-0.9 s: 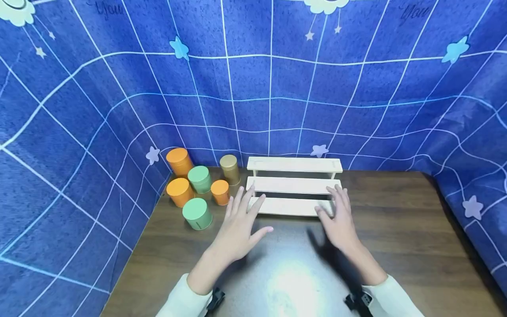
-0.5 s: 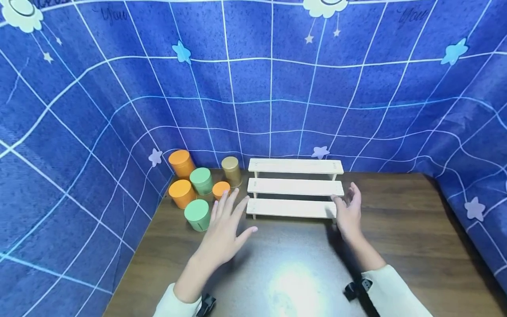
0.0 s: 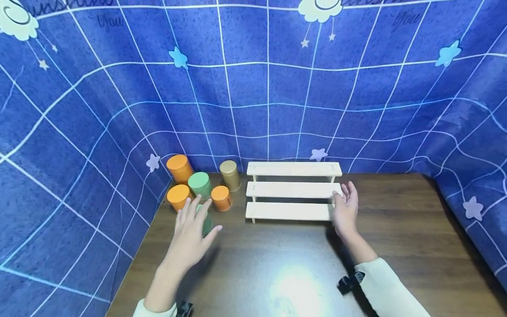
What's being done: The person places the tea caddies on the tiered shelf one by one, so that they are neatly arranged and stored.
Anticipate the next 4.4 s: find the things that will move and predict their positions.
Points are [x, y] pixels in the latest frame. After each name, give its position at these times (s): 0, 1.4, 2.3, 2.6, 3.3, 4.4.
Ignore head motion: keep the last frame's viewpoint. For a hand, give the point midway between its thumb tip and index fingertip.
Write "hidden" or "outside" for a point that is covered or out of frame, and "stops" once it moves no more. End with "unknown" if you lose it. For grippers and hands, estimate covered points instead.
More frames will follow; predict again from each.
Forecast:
wide green tea caddy: [206, 222] [202, 222] [221, 212] [233, 201] [254, 172] [262, 161]
left hand: [210, 214] [195, 220] [215, 208] [228, 196] [252, 169] [261, 159]

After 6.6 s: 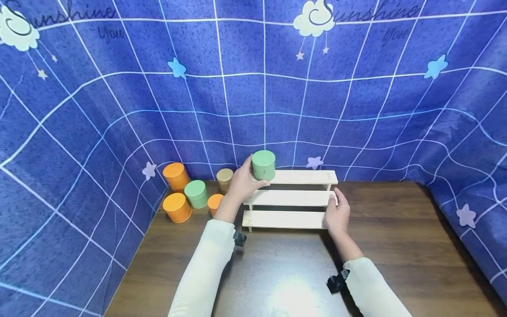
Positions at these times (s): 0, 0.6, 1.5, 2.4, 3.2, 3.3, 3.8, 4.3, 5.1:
small orange tea caddy: [215, 205] [215, 205] [215, 205] [219, 205] [219, 206] [219, 206] [221, 199] [234, 196] [252, 196]
left hand: [256, 168] [244, 174] [218, 191] [214, 202] [214, 202] [214, 201] [213, 193] [227, 190] [246, 190]

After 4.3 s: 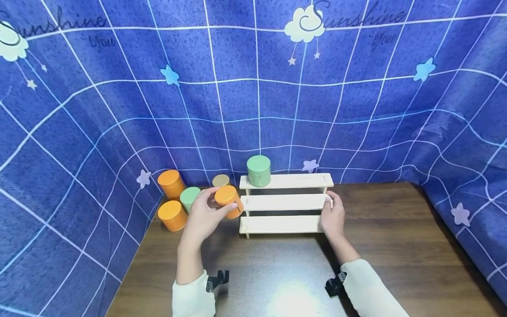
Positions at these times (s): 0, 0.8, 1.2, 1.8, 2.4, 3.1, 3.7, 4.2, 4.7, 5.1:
small orange tea caddy: [229, 202] [247, 201] [258, 202] [271, 195] [281, 189] [285, 183] [287, 178] [289, 175] [290, 173] [289, 170]
left hand: [223, 196] [242, 196] [254, 197] [267, 192] [277, 187] [280, 180] [281, 173] [280, 173] stops

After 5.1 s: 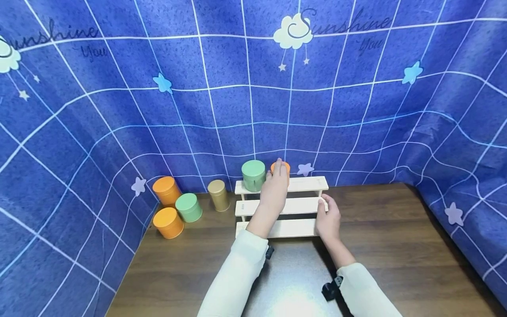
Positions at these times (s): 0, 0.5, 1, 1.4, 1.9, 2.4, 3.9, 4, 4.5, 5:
left hand: [276, 173] [278, 173] [277, 169] [270, 172] [255, 177] [234, 180] [164, 203] [160, 206] [157, 217] [158, 218]

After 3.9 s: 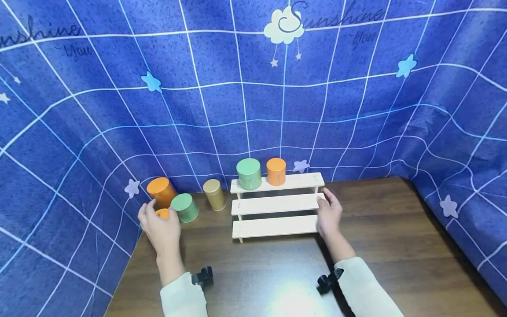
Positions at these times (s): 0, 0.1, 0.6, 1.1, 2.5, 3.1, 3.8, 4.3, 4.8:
wide orange tea caddy: [164, 218] [164, 218] [163, 222] [162, 222] [162, 212] [180, 203] [199, 196] [216, 194] [251, 193]
left hand: [158, 205] [154, 207] [151, 219] [153, 219] [152, 203] [172, 195] [193, 188] [213, 187] [253, 189]

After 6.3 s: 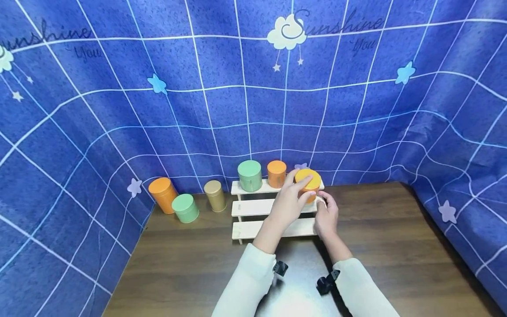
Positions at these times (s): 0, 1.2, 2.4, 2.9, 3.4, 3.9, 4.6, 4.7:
wide orange tea caddy: [307, 185] [306, 175] [305, 170] stops
left hand: [308, 183] [305, 174] [301, 169] [304, 168] [308, 171] [308, 180] [245, 186] [237, 185]

